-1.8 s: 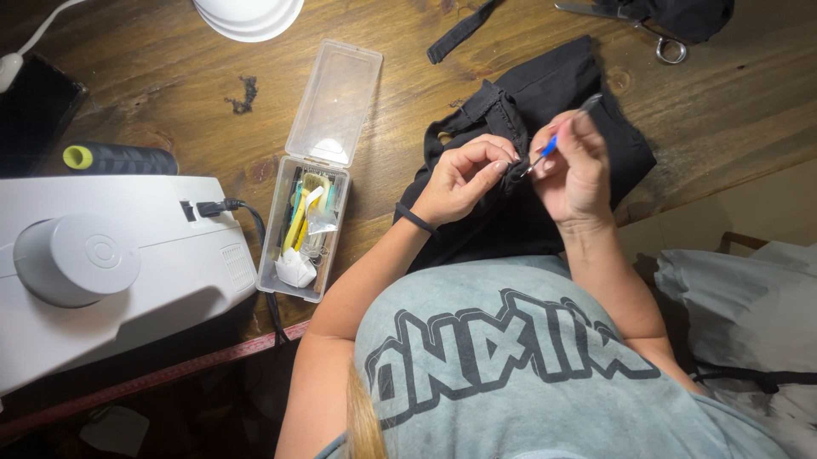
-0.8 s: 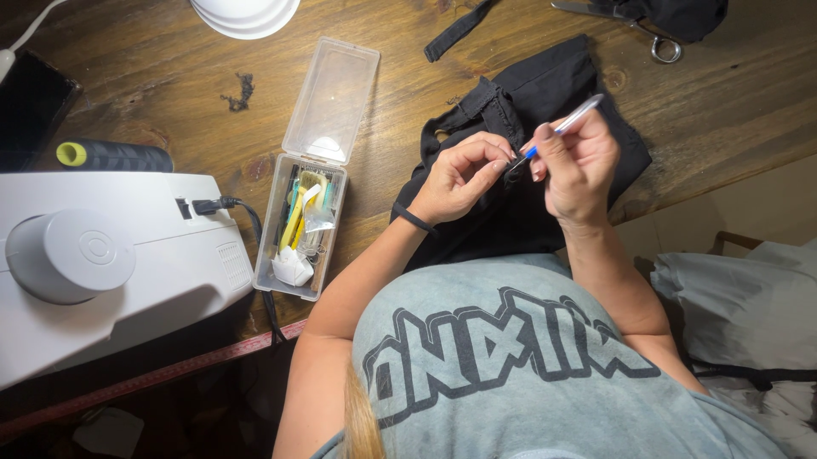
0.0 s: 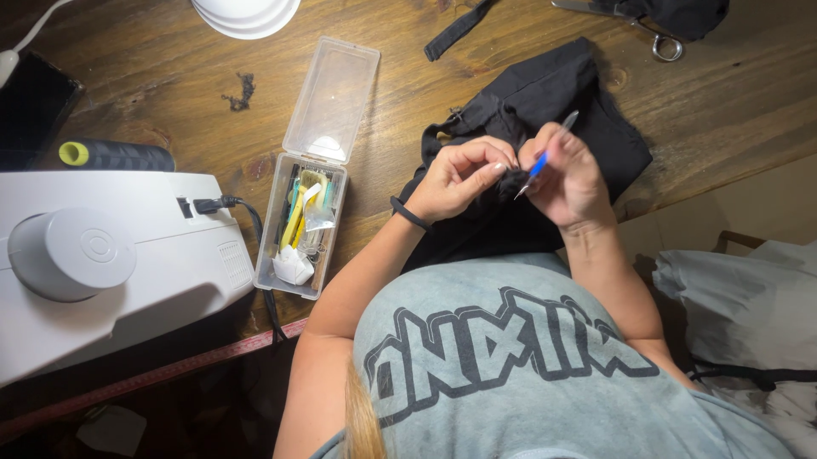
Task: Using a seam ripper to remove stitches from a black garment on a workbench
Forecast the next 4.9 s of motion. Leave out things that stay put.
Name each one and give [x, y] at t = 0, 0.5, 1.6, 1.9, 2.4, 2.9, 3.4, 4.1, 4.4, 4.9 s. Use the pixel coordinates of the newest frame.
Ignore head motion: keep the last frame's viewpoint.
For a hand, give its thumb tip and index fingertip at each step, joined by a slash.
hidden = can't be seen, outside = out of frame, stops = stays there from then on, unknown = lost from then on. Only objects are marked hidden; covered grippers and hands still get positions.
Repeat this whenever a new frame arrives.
blue seam ripper with clear cap: [544, 156] [545, 167] [559, 138] [563, 128] [549, 119] [541, 116] [530, 124] [562, 122] [552, 121] [533, 125]
left hand: [503, 166]/[509, 174] [493, 156]/[498, 159] [494, 154]/[501, 165] [494, 155]/[502, 169] [495, 157]/[507, 167] [496, 153]/[505, 163] [500, 150]/[504, 165] [503, 154]/[508, 165] [500, 157]/[508, 166] [503, 162]/[513, 167]
right hand: [557, 135]/[542, 153] [508, 176]/[516, 165] [552, 145]/[540, 145] [571, 106]/[550, 114] [555, 90]/[543, 107] [540, 89]/[532, 111] [529, 93]/[519, 117] [567, 100]/[550, 116] [553, 97]/[542, 116] [522, 99]/[524, 122]

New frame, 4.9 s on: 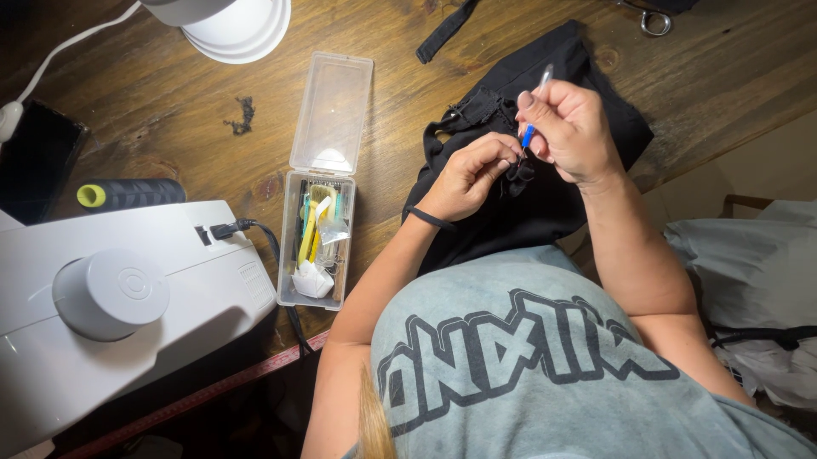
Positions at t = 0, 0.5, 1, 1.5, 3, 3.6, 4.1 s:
blue seam ripper with clear cap: [534, 120] [542, 122] [543, 117] [533, 120] [532, 165] [537, 139] [547, 112]
left hand: [508, 160]/[519, 163] [511, 157]/[517, 165] [506, 157]/[519, 161] [507, 158]/[518, 161] [494, 158]/[489, 155] [497, 151]/[499, 161] [492, 152]/[496, 162]
right hand: [520, 96]/[524, 118] [544, 89]/[531, 116] [538, 89]/[535, 114] [523, 95]/[526, 122] [509, 152]/[505, 150] [511, 140]/[514, 140] [546, 98]/[524, 102]

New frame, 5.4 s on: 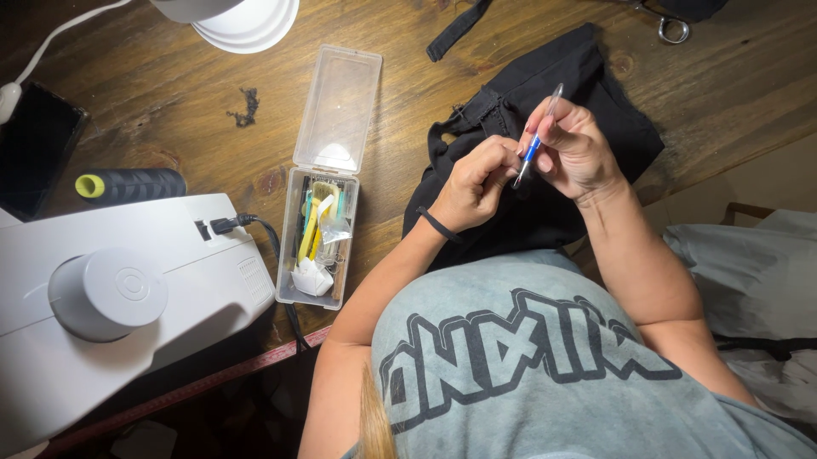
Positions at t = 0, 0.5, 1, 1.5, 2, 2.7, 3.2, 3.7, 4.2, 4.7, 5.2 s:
blue seam ripper with clear cap: [539, 136] [542, 135] [532, 146] [566, 166] [558, 167] [564, 156] [568, 149] [568, 168] [567, 129] [547, 124] [543, 170]
left hand: [519, 164]/[519, 174] [515, 163]/[516, 170] [515, 165]/[514, 170] [510, 162]/[510, 161] [516, 161]/[510, 158] [508, 159]/[510, 166] [509, 159]/[510, 165] [511, 159]/[517, 170] [508, 164]/[519, 169] [507, 165]/[516, 170] [504, 152]/[512, 159]
right hand: [545, 115]/[530, 129] [549, 110]/[535, 118] [530, 128]/[527, 134] [526, 154]/[529, 149] [528, 148]/[525, 151] [521, 154]/[517, 156] [537, 136]/[535, 145] [524, 164]/[532, 149] [560, 113]/[565, 116] [526, 112]/[548, 115] [499, 155]/[524, 172]

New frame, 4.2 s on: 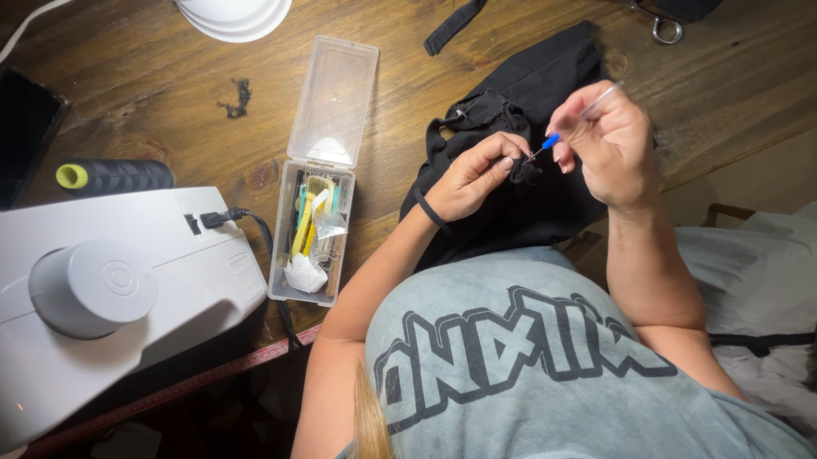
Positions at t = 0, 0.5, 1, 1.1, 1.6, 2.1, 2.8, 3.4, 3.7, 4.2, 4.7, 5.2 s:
blue seam ripper with clear cap: [568, 128] [547, 122] [543, 168] [524, 189] [554, 164] [552, 173] [567, 124] [543, 128] [535, 145] [557, 162] [555, 174] [556, 165]
left hand: [509, 162]/[520, 168] [508, 163]/[517, 168] [505, 150]/[512, 158] [502, 149]/[509, 156] [492, 144]/[498, 147] [505, 159]/[505, 160] [510, 163]/[515, 165] [519, 169]/[518, 161] [527, 175]/[516, 165] [517, 167]/[507, 161] [501, 147]/[506, 148] [500, 153]/[503, 150]
right hand: [562, 112]/[566, 115] [527, 110]/[548, 113] [499, 153]/[523, 170] [506, 163]/[525, 171] [527, 149]/[524, 155] [525, 157]/[520, 158] [541, 128]/[569, 106] [535, 119]/[540, 110] [548, 109]/[535, 131] [578, 127]/[551, 140] [515, 166]/[524, 160] [510, 150]/[519, 133]

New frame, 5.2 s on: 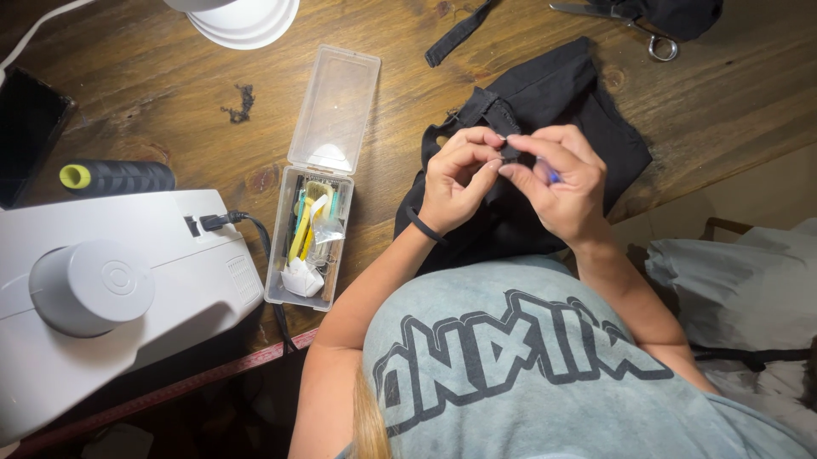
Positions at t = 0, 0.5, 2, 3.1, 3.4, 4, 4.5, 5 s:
blue seam ripper with clear cap: [551, 173] [550, 168] [584, 152] [691, 137] [568, 159] [524, 152] [526, 155] [556, 137]
left hand: [497, 160]/[500, 158] [502, 159]/[483, 142] [489, 161]/[486, 162] [483, 155]/[471, 153] [471, 153]/[459, 155] [477, 146]/[476, 126] [487, 154]/[478, 118] [498, 154]/[479, 109]
right hand: [507, 158]/[516, 141] [517, 144]/[519, 152] [565, 122]/[551, 145] [740, 123]/[714, 160] [531, 139]/[528, 131] [493, 128]/[494, 131] [498, 127]/[497, 130] [514, 111]/[515, 117]

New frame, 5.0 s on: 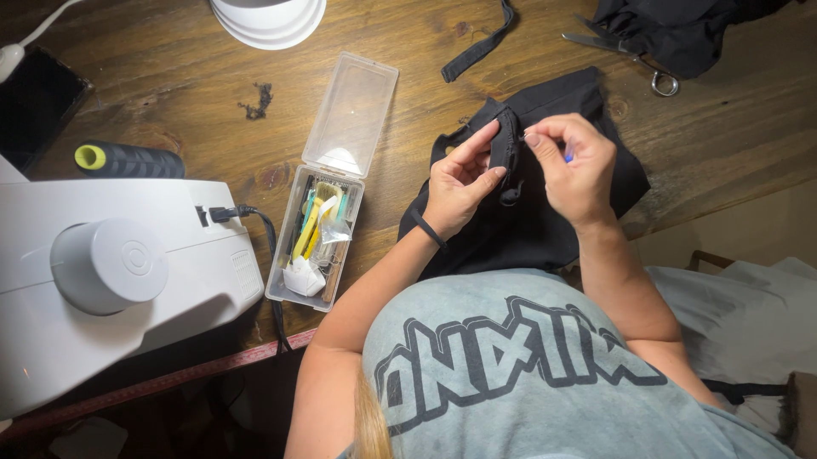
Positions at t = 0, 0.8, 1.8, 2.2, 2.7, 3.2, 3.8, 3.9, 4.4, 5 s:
blue seam ripper with clear cap: [568, 157] [533, 172] [544, 175] [555, 163] [558, 189] [561, 194] [631, 201] [643, 202] [586, 187] [522, 171]
left hand: [510, 169]/[495, 124] [491, 156]/[478, 130] [493, 155]/[490, 131] [491, 155]/[489, 129] [479, 145]/[474, 127] [495, 161]/[480, 116] [462, 139]/[439, 95] [475, 146]/[452, 100] [476, 153]/[463, 104] [486, 155]/[468, 109]
right hand: [530, 129]/[531, 135] [506, 146]/[513, 155] [500, 150]/[507, 143] [516, 138]/[515, 150] [519, 168]/[518, 178] [516, 185]/[513, 185] [544, 192]/[539, 199] [582, 180]/[582, 188] [726, 151]/[749, 136] [498, 148]/[497, 151]

